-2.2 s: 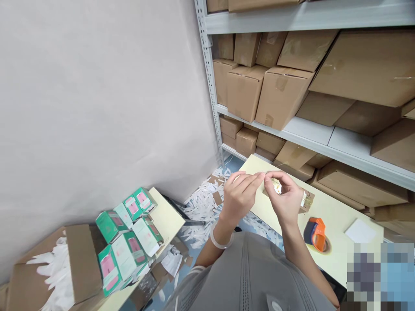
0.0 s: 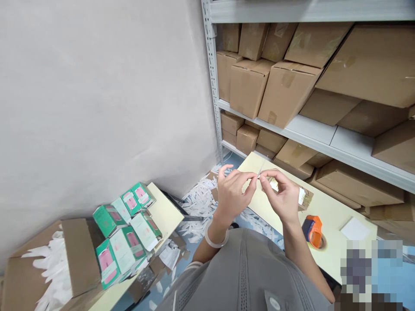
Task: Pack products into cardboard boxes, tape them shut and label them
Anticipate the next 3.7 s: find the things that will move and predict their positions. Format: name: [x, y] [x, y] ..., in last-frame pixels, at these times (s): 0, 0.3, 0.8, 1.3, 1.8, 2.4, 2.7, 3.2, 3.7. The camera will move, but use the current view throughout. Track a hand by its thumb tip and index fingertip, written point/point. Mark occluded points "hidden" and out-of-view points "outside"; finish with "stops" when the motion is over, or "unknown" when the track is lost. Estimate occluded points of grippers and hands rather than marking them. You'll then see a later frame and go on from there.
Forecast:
white adhesive label with backing: [261, 169] [262, 180] [263, 177] [256, 180] [254, 179] [261, 168] [258, 175] [254, 175] [238, 161]
left hand: [255, 178]/[258, 180] [265, 187]/[268, 174] [252, 177]/[254, 175] [251, 177]/[249, 168] [247, 176]/[249, 168] [255, 177]/[261, 174] [255, 177]/[260, 174] [247, 170]/[249, 175] [211, 159]/[214, 163]
right hand: [262, 178]/[261, 180] [278, 178]/[274, 180] [288, 173]/[281, 171] [277, 177]/[278, 177] [272, 184]/[270, 185] [261, 175]/[258, 177] [260, 176]/[258, 177] [261, 176]/[259, 178] [262, 166]/[261, 169]

